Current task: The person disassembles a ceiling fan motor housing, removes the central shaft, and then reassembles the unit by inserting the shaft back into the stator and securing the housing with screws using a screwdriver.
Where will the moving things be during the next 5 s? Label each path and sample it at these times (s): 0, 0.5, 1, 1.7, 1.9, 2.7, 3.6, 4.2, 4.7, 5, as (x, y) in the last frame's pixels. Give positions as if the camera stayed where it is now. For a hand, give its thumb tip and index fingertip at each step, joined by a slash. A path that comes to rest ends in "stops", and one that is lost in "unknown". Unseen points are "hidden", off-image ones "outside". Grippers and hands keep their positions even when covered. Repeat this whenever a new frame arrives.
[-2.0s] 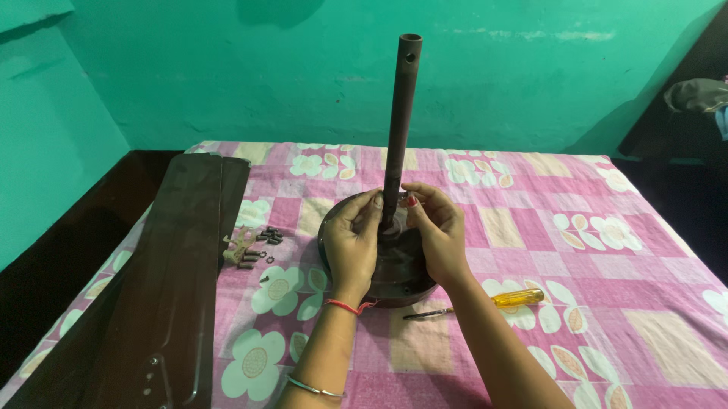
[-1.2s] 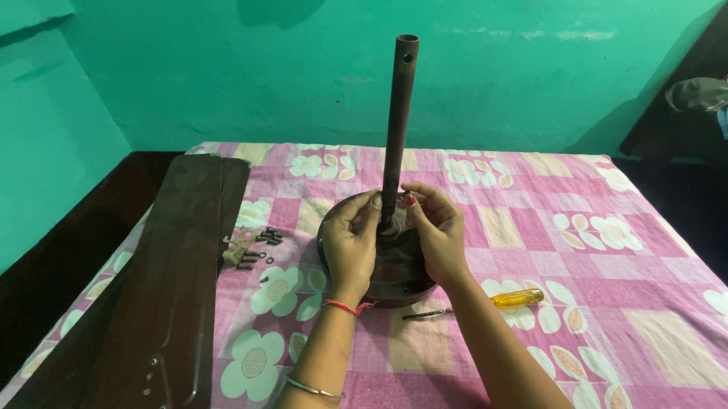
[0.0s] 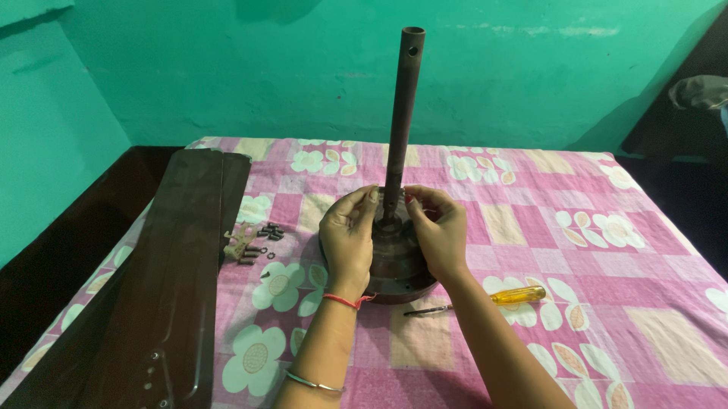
left hand: (375, 195)/(378, 188) (360, 193)/(362, 185) (351, 196)/(354, 186) (353, 196)/(355, 189) (344, 202)/(346, 194) (234, 255)/(234, 257) (226, 272)/(230, 267) (233, 266)/(234, 248) (292, 260)/(287, 246) (344, 275)/(325, 228)
right hand: (408, 200)/(406, 190) (415, 205)/(404, 185) (398, 208)/(400, 199) (420, 195)/(424, 195) (378, 230)/(380, 219) (254, 259)/(256, 251) (264, 257)/(259, 247) (252, 277)/(244, 245) (368, 279)/(365, 246) (439, 240)/(449, 207)

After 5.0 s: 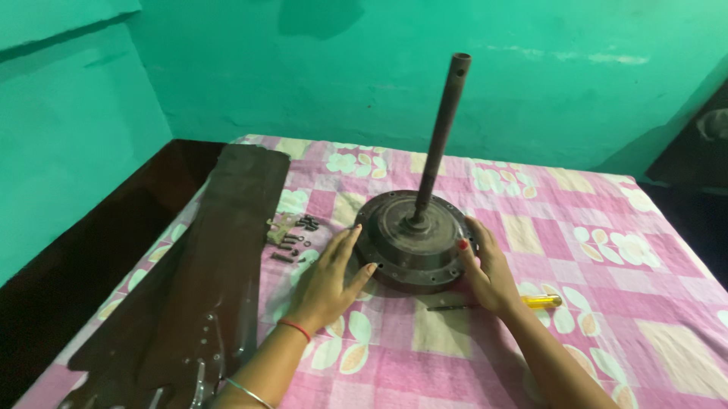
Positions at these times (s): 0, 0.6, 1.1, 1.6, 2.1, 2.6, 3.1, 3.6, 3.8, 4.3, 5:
yellow-handled screwdriver: (526, 302) (526, 302) (526, 302) (526, 302) (526, 302) (526, 302) (526, 302) (490, 319) (487, 306) stops
left hand: (372, 268)/(357, 226) (404, 296)/(362, 212) (426, 290)/(360, 225) (396, 293)/(362, 210) (415, 290)/(362, 218) (416, 295)/(351, 211) (408, 296)/(342, 204) (412, 294)/(340, 209) (413, 293)/(341, 204) (410, 287)/(340, 202) (414, 282)/(353, 192)
right hand: (459, 244)/(469, 215) (438, 293)/(472, 215) (438, 295)/(475, 216) (438, 296)/(479, 215) (438, 294)/(478, 215) (435, 294)/(475, 215) (437, 292)/(463, 218) (421, 295)/(475, 207) (422, 291)/(468, 214) (421, 290)/(461, 221) (430, 284)/(469, 214)

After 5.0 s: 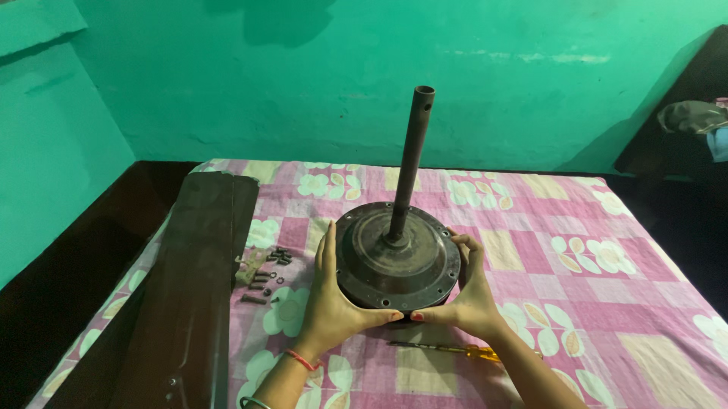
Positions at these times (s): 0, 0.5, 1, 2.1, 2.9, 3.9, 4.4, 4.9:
brown motor cover with stator and long rod: (396, 251) (395, 252) (393, 253) (382, 252) (392, 242) (490, 265) (484, 275) (488, 272)
round motor housing with silver rotor ring: (395, 315) (395, 315) (394, 316) (377, 309) (373, 316) (384, 279) stops
left hand: (399, 318)/(328, 225) (400, 317)/(343, 228) (397, 319)/(342, 228) (401, 313)/(327, 228) (413, 321)/(329, 233) (405, 316)/(363, 246) (407, 315)/(380, 249) (410, 318)/(391, 259)
right hand: (417, 317)/(453, 237) (417, 314)/(450, 232) (417, 318)/(445, 231) (415, 177)/(396, 214) (466, 157)/(425, 199) (621, 175)/(560, 206) (613, 192)/(553, 221) (599, 179)/(550, 212)

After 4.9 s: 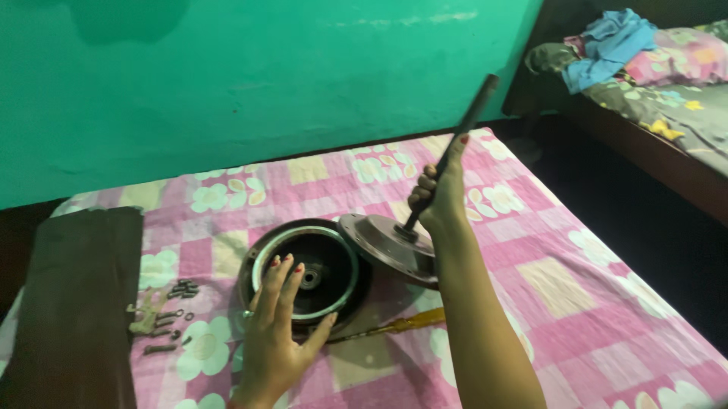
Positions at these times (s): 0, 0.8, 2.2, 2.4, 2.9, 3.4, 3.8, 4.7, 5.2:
brown motor cover with stator and long rod: (398, 247) (412, 235) (441, 193) (448, 187) (445, 186) (445, 187) (429, 195) (421, 204) (438, 217)
left hand: (331, 317)/(297, 267) (380, 271)/(363, 231) (468, 122)/(445, 161) (470, 122)/(456, 151) (435, 125)/(427, 131) (404, 146)/(404, 167) (381, 157)/(385, 171) (362, 180)/(343, 169) (311, 263)/(272, 236)
right hand: (472, 140)/(440, 177) (456, 122)/(435, 149) (509, 203)/(464, 190) (514, 203)/(472, 186) (512, 203)/(473, 184) (510, 199)/(471, 181) (494, 209)/(458, 200) (517, 221)/(458, 192) (530, 240)/(473, 219)

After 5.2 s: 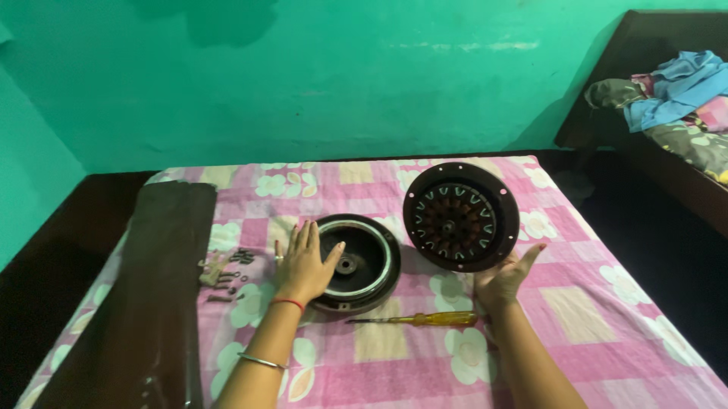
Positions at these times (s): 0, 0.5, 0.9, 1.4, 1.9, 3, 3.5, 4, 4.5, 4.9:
brown motor cover with stator and long rod: (460, 217) (451, 214) (451, 214) (451, 214) (456, 218) (453, 202) (452, 201) (449, 203) (456, 209) (453, 208)
left hand: (343, 245)/(312, 218) (327, 260)/(296, 231) (331, 268)/(299, 229) (301, 196)/(284, 138) (411, 225)/(413, 150) (468, 241)/(450, 166) (470, 236)/(447, 164) (484, 224)/(425, 167) (445, 241)/(482, 188) (497, 230)/(415, 175)
right hand: (545, 248)/(493, 225) (506, 266)/(495, 252) (493, 274)/(508, 259) (534, 171)/(548, 115) (426, 163)/(436, 168) (433, 150)/(422, 162) (434, 151)/(426, 159) (428, 150)/(429, 159) (432, 151)/(435, 163) (424, 153)/(431, 163)

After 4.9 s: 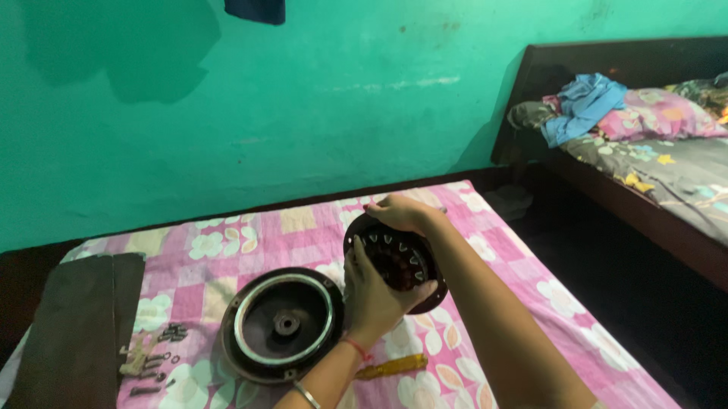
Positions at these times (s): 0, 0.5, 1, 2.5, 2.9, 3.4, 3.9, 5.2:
left hand: (436, 288)/(351, 235) (403, 313)/(406, 249) (420, 297)/(377, 231) (261, 302)/(245, 280) (225, 302)/(237, 287) (201, 302)/(225, 286) (167, 311)/(220, 284) (161, 311)/(223, 284)
right hand: (363, 207)/(373, 213) (356, 210)/(364, 217) (351, 213)/(362, 219) (369, 211)/(376, 203) (338, 228)/(360, 193) (222, 317)/(246, 268) (191, 354)/(190, 314) (204, 346)/(225, 295)

